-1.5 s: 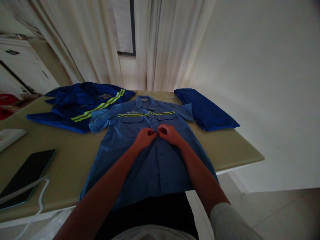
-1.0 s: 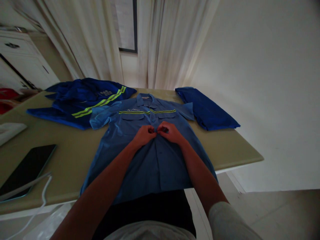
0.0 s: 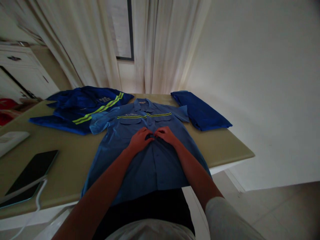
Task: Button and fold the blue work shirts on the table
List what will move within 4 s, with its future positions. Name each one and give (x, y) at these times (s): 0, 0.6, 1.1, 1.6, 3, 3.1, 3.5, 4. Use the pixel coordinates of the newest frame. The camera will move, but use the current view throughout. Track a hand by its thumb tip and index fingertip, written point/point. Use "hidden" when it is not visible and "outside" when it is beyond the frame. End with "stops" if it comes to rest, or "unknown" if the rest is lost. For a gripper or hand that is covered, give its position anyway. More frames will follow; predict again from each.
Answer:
light blue short-sleeved work shirt: (149, 146) (149, 146) (147, 140) (147, 140) stops
left hand: (153, 138)/(152, 134) (150, 136)/(151, 130) (153, 156)/(154, 156) (156, 156)/(156, 156) (152, 156)/(155, 159) (152, 156)/(155, 158) (152, 157)/(156, 157) (155, 157)/(154, 155)
right hand: (154, 133)/(155, 136) (159, 157)/(159, 156) (165, 148)/(165, 155) (160, 156)/(159, 155) (158, 157)/(157, 157) (157, 158)/(157, 157) (158, 158)/(158, 158) (157, 160)/(157, 159)

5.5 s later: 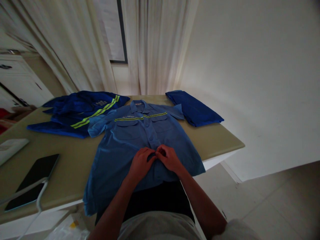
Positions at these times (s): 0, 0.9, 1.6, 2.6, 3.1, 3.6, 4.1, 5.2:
light blue short-sleeved work shirt: (145, 141) (144, 141) (143, 141) (143, 141) (144, 141) (146, 148) (145, 150) (142, 150)
left hand: (154, 156)/(156, 154) (153, 155)/(155, 154) (152, 155)/(154, 157) (153, 156)/(153, 156) (150, 155)/(153, 153) (128, 184)/(124, 170) (99, 128)/(90, 130) (115, 117)/(115, 114)
right hand: (156, 153)/(156, 154) (155, 153)/(156, 155) (155, 154)/(155, 155) (155, 154)/(156, 156) (165, 152)/(162, 151) (191, 176)/(180, 167) (179, 187)/(174, 172) (137, 129)/(140, 120)

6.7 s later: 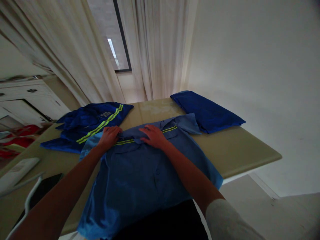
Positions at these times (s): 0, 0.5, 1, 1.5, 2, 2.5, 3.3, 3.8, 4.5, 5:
light blue short-sleeved work shirt: (146, 169) (149, 168) (152, 166) (151, 167) (151, 166) (151, 167) (152, 169) (152, 170) (151, 170) (152, 168)
left hand: (117, 135)/(121, 133) (98, 142)/(92, 142) (106, 143)/(108, 133) (107, 163)/(108, 150) (95, 164)/(100, 152) (112, 161)/(115, 151) (99, 159)/(98, 156) (101, 165)/(101, 155) (93, 158)/(96, 156) (142, 130)/(141, 125)
right hand: (143, 136)/(142, 130) (144, 139)/(141, 137) (144, 139)/(142, 137) (130, 147)/(132, 138) (130, 146)/(135, 143) (134, 145)/(132, 138) (128, 152)/(127, 145) (131, 152)/(130, 147) (133, 150)/(130, 145) (146, 129)/(145, 129)

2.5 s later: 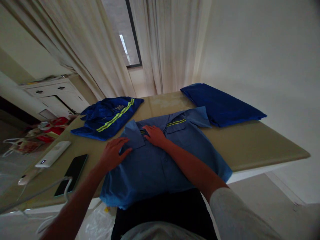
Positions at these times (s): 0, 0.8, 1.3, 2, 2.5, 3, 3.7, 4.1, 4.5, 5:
left hand: (126, 147)/(128, 140) (115, 145)/(114, 143) (117, 150)/(116, 142) (110, 144)/(113, 143) (152, 122)/(151, 118) (167, 130)/(169, 123) (168, 130)/(165, 119) (167, 126)/(168, 127) (170, 129)/(171, 130) (164, 126)/(166, 125)
right hand: (145, 136)/(143, 129) (139, 141)/(138, 135) (142, 142)/(140, 137) (144, 140)/(141, 135) (156, 121)/(154, 122) (200, 117)/(209, 113) (178, 133)/(176, 128) (177, 125)/(175, 123) (173, 119)/(173, 113) (186, 139)/(186, 131)

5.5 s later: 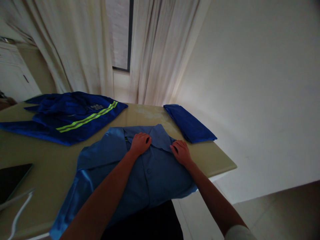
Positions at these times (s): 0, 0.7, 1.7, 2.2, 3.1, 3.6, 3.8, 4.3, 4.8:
light blue short-sleeved work shirt: (139, 170) (138, 170) (135, 164) (134, 168) (135, 174) (138, 150) (137, 144) (135, 151) (132, 174)
left hand: (150, 139)/(149, 141) (129, 126)/(131, 124) (121, 136)/(120, 129) (85, 177)/(86, 164) outside (58, 140)/(76, 136) (81, 138)/(81, 134) (64, 190)/(58, 189) (85, 160)/(78, 154)
right hand: (172, 145)/(171, 148) (156, 132)/(160, 127) (161, 136)/(162, 130) (182, 159)/(180, 152) (196, 205)/(192, 203) (196, 134)/(183, 135) (183, 135)/(179, 134) (184, 165)/(183, 156) (172, 146)/(173, 145)

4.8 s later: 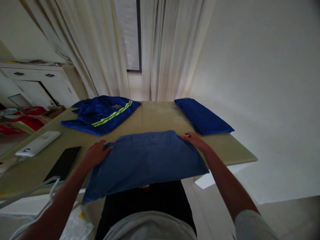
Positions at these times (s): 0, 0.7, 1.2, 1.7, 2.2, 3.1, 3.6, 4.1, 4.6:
light blue short-sleeved work shirt: (147, 160) (144, 160) (150, 168) (219, 139) (203, 118) (203, 118) (203, 118) hidden hidden
royal blue work shirt with wide reflective stripes: (102, 113) (102, 113) (102, 113) (102, 113) (102, 113) (142, 138) (151, 139) (161, 131) (168, 126)
left hand: (111, 146)/(107, 142) (119, 135)/(119, 132) (136, 135)/(135, 136) (185, 129)/(184, 132) (143, 125)/(141, 124) (131, 141)/(126, 134) (109, 124)/(116, 132) unknown
right hand: (181, 137)/(183, 136) (172, 134)/(171, 127) (179, 147)/(179, 144) (229, 87)/(228, 97) (162, 131)/(161, 126) (160, 169)/(159, 151) (207, 159)/(197, 150) unknown

